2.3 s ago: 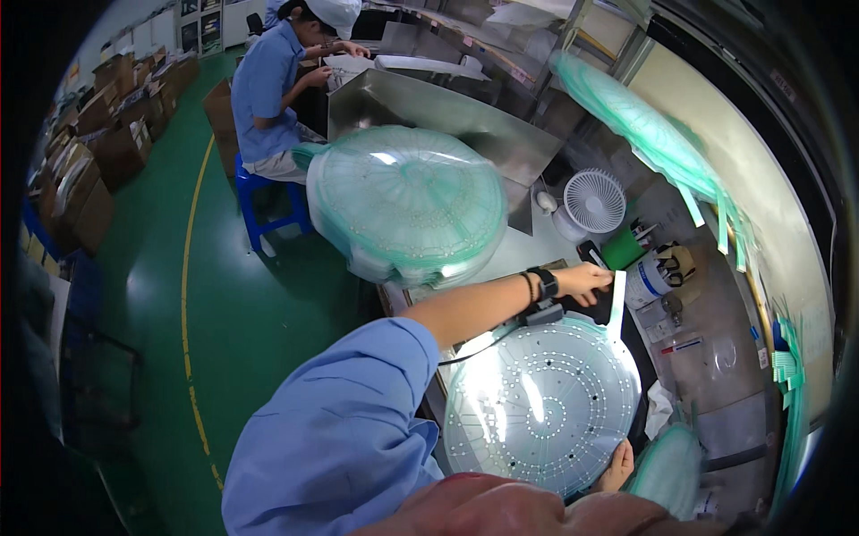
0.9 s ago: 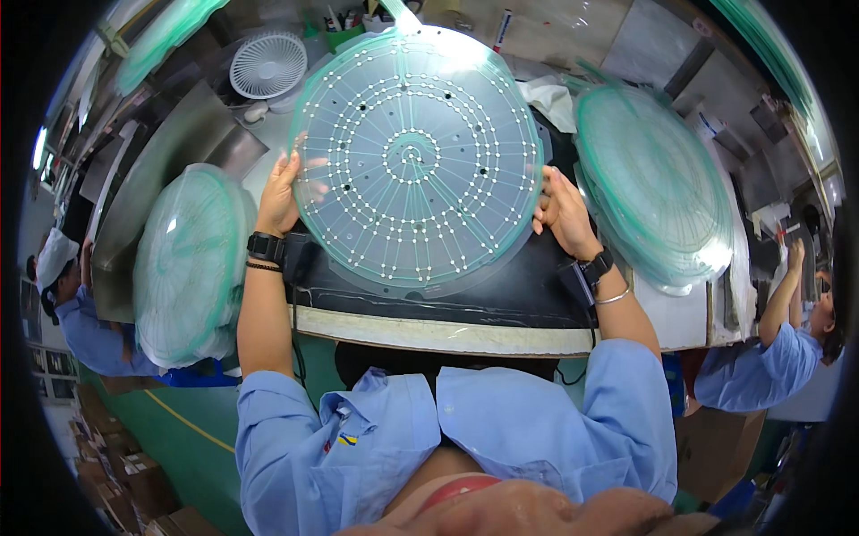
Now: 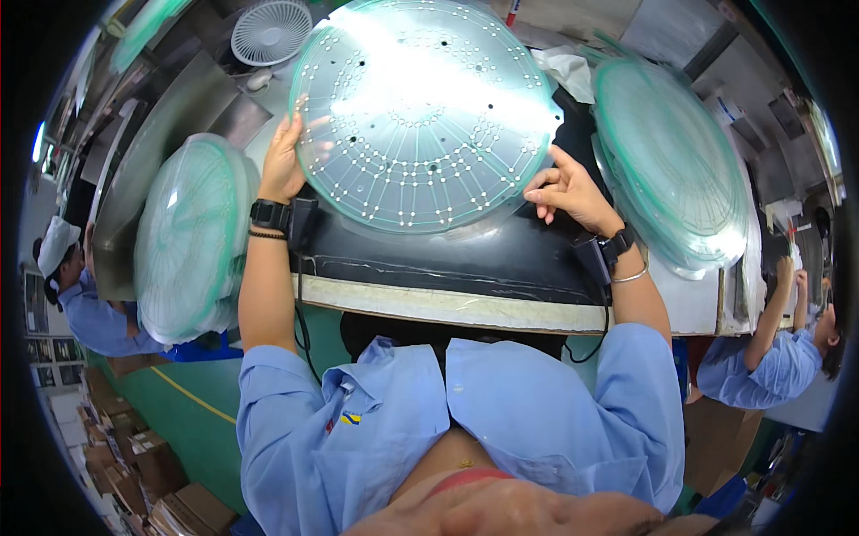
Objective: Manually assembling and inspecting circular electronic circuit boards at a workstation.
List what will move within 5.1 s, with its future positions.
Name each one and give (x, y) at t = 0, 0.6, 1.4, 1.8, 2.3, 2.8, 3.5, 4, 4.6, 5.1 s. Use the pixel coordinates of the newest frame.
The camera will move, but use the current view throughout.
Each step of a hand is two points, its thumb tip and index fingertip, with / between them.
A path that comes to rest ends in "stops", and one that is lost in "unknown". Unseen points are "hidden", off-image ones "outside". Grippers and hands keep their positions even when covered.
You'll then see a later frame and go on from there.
round translucent green circuit sheet: (419, 96) (412, 94) (401, 178) (428, 167) (427, 163) (418, 151) (408, 142) (408, 141) (410, 140) (416, 146)
left hand: (294, 116)/(305, 99) (279, 127)/(302, 107) (266, 164)/(266, 132) (299, 147)/(321, 127) (286, 169)/(306, 126) (292, 152)/(299, 124) (286, 156)/(292, 131) (288, 158)/(292, 131) (288, 160)/(294, 135) (300, 157)/(312, 138)
right hand: (532, 194)/(526, 152) (544, 163)/(549, 127) (577, 117)/(533, 114) (556, 138)/(551, 119) (561, 140)/(559, 118) (581, 155)/(542, 139) (574, 176)/(534, 159) (567, 182)/(525, 172) (557, 178)/(515, 174) (524, 182)/(514, 157)

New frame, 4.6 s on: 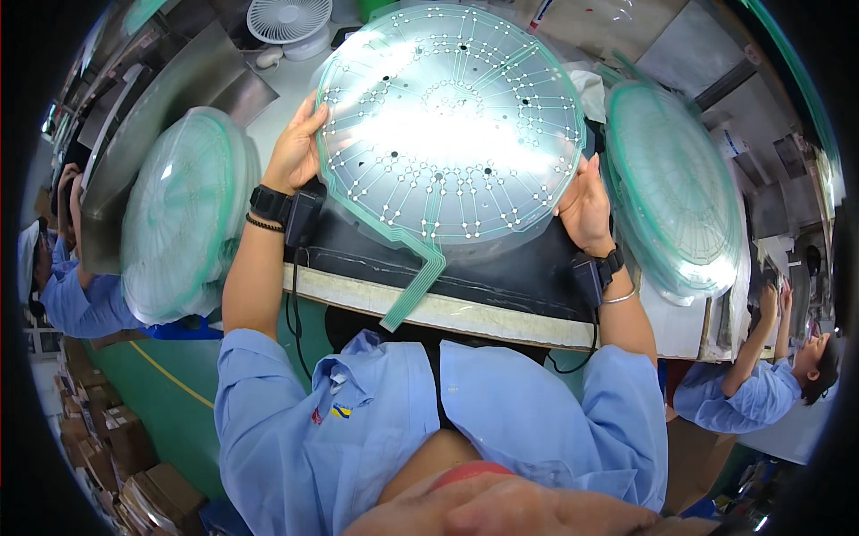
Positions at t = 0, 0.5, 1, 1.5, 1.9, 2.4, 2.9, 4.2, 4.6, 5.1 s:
round translucent green circuit sheet: (451, 110) (454, 120) (494, 67) (196, 175) (166, 186) (184, 170) stops
round translucent green circuit sheet: hidden hidden hidden hidden (670, 161) (670, 161) (677, 145) (438, 153) (439, 174) (446, 191)
left hand: (321, 105)/(330, 87) (333, 107)/(347, 96) (376, 147)/(377, 130) (109, 213)/(101, 200) (173, 250)/(153, 226) (279, 164)/(261, 113) (405, 82)/(405, 55) (272, 134)/(262, 77) (417, 39)/(404, 32) (450, 72)/(443, 54)
right hand: (597, 155)/(556, 149) (562, 160)/(550, 140) (573, 146)/(586, 116) (516, 178)/(506, 142) (514, 190)/(501, 173) (678, 217)/(699, 165) (677, 225)/(678, 194) (642, 140)/(643, 116) (474, 74)/(481, 63) (457, 71)/(464, 66)

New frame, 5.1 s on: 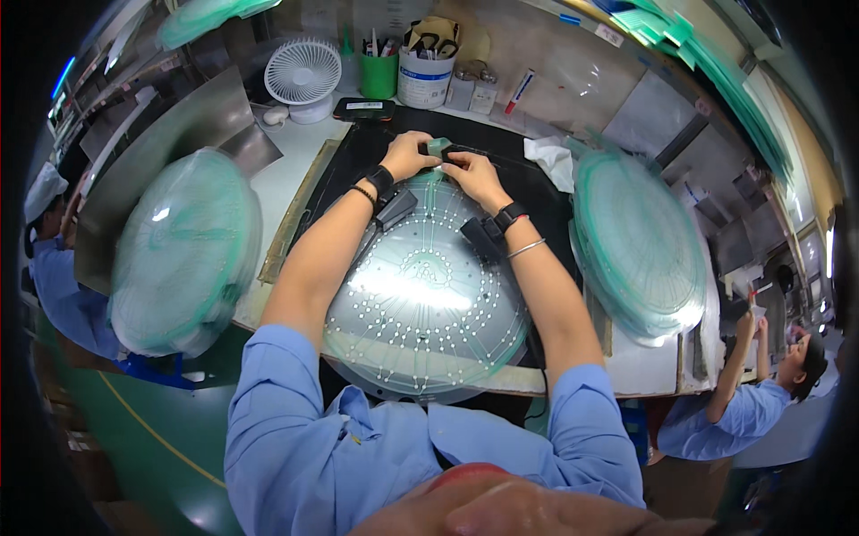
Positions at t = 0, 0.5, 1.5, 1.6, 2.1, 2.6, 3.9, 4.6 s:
round translucent green circuit sheet: (427, 272) (426, 283) (434, 290) (434, 290) (417, 273) (417, 238) (410, 214) (371, 285)
left hand: (435, 162)/(429, 141) (418, 120)/(422, 123) (427, 126)/(429, 136) (428, 126)/(430, 137) (353, 163)/(348, 176) (311, 197)/(322, 180) (291, 200)/(299, 182) (388, 395)/(397, 361)
right hand: (442, 165)/(448, 156) (438, 164)/(439, 152) (453, 176)/(441, 178) (452, 176)/(440, 179) (449, 148)/(457, 120) (545, 173)/(520, 195) (544, 246)/(512, 245) (540, 162)/(556, 145)

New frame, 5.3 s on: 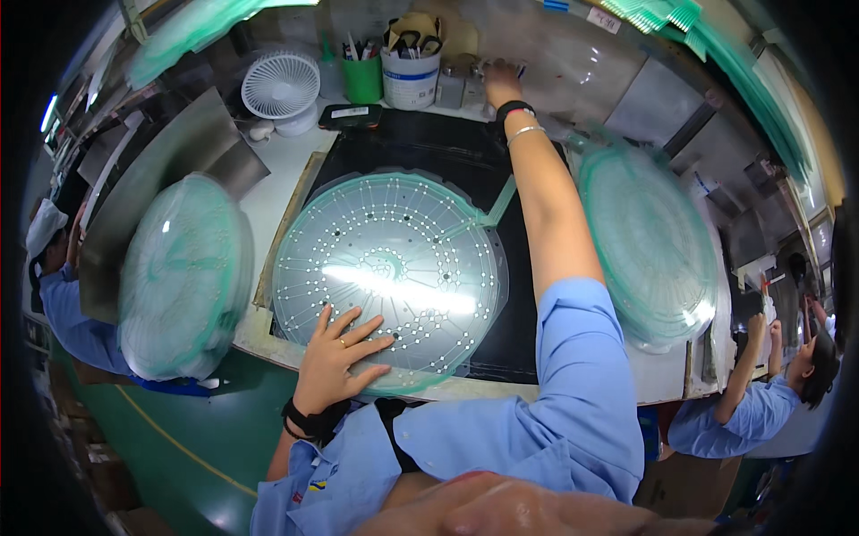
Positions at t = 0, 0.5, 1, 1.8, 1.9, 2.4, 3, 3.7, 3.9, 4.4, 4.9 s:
round translucent green circuit sheet: (385, 273) (394, 262) (384, 267) (378, 268) (378, 267) (395, 266) (421, 235) (417, 217) (411, 202) (401, 187) (403, 181)
white wiping cloth: (499, 70) (476, 164) (425, 349) (511, 278) (507, 264) (554, 189) stops
left hand: (384, 371)/(390, 343) (383, 363)/(391, 334) (398, 371)/(406, 349) (399, 375)/(407, 351) (394, 375)/(403, 350) (337, 369)/(355, 337) (318, 191)/(328, 174) (308, 186)/(318, 170) (300, 187)/(309, 168) stops
right hand: (487, 78)/(488, 64) (499, 62)/(500, 53) (454, 359)/(441, 342) (504, 314)/(506, 302) (518, 281)/(515, 269) (530, 237)/(504, 274) (527, 228)/(531, 196) (560, 209)/(526, 210) (553, 212)/(519, 213) (505, 256)/(503, 217) (476, 242)/(523, 200)

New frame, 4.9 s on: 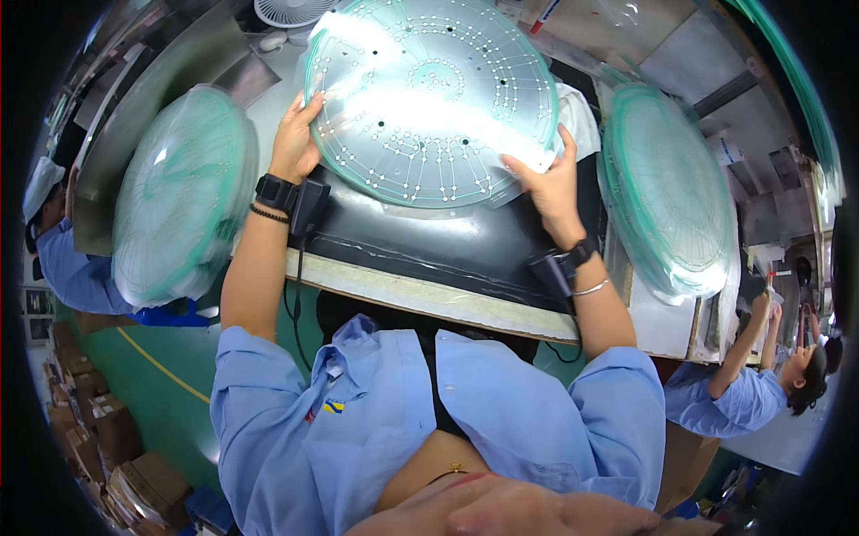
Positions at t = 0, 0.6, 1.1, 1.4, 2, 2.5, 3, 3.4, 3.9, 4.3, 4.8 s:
round translucent green circuit sheet: (434, 91) (443, 79) (464, 35) (472, 127) (465, 124) (446, 107) (441, 104) (440, 100) (447, 111) (447, 106) (472, 100)
left hand: (316, 96)/(323, 80) (321, 93)/(332, 76) (339, 115)/(343, 78) (333, 98)/(323, 59) (336, 94)/(348, 71) (321, 98)/(328, 74) (316, 101)/(322, 73) (317, 100)/(324, 75) (318, 104)/(327, 80) (319, 103)/(329, 81) (345, 113)/(352, 101)
right hand: (507, 160)/(557, 126) (556, 157)/(562, 129) (600, 129)/(615, 113) (591, 142)/(581, 127) (581, 130)/(583, 122) (618, 144)/(579, 123) (609, 154)/(578, 124) (610, 153)/(573, 125) (602, 151)/(558, 131) (557, 158)/(544, 148) (560, 152)/(558, 128)

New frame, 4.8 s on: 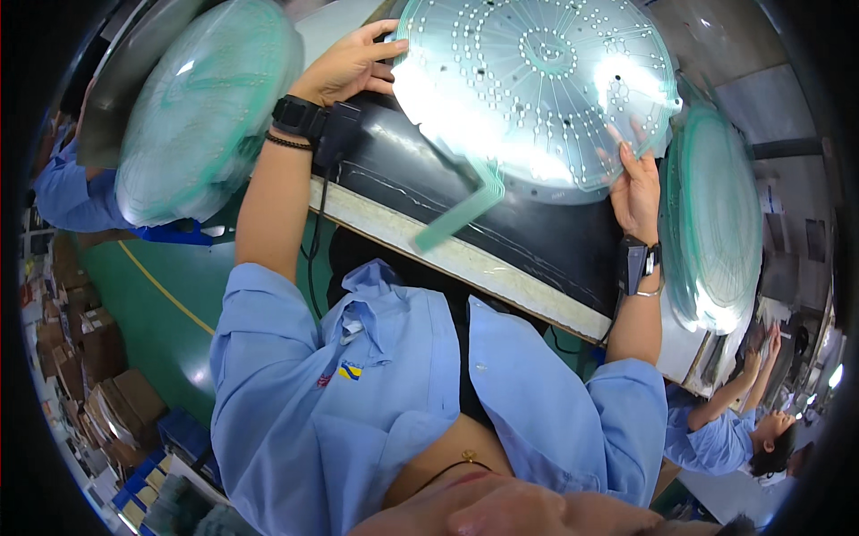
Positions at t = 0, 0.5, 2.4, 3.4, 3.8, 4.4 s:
round translucent green circuit sheet: (544, 64) (571, 43) (204, 95) stops
round translucent green circuit sheet: hidden (712, 210) (712, 210) (712, 210) (712, 210) (490, 166)
left hand: (405, 40)/(413, 32) (446, 73)/(458, 66) (154, 160)/(145, 145) (339, 161)/(331, 102) outside (526, 40)/(529, 29)
right hand: (625, 144)/(627, 119) (633, 143)/(646, 119) (696, 301)/(724, 276) (655, 272)/(668, 243) (607, 143)/(609, 109) (544, 41)/(552, 29)

